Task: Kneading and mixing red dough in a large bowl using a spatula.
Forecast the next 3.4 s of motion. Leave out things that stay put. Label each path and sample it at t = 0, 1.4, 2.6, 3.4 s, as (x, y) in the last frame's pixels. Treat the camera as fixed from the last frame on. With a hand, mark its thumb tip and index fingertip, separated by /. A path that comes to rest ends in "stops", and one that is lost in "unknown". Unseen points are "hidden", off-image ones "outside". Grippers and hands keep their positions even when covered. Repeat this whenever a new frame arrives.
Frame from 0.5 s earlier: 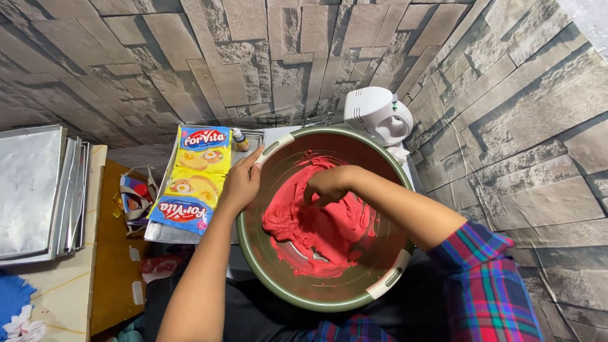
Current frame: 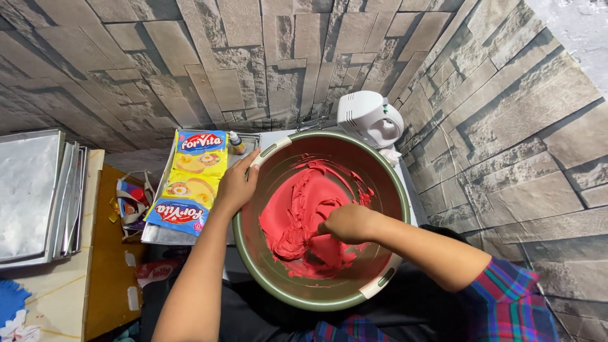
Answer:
large green mixing bowl: (321, 219) (323, 202) stops
dough-coated spatula: (319, 230) (322, 198) (309, 173) (299, 187)
red dough: (309, 220) (312, 208) stops
left hand: (254, 165)/(258, 150) (242, 172)/(245, 155) stops
right hand: (338, 234)/(335, 235) (353, 204)/(343, 200) (329, 179)/(320, 176) (314, 194)/(311, 189)

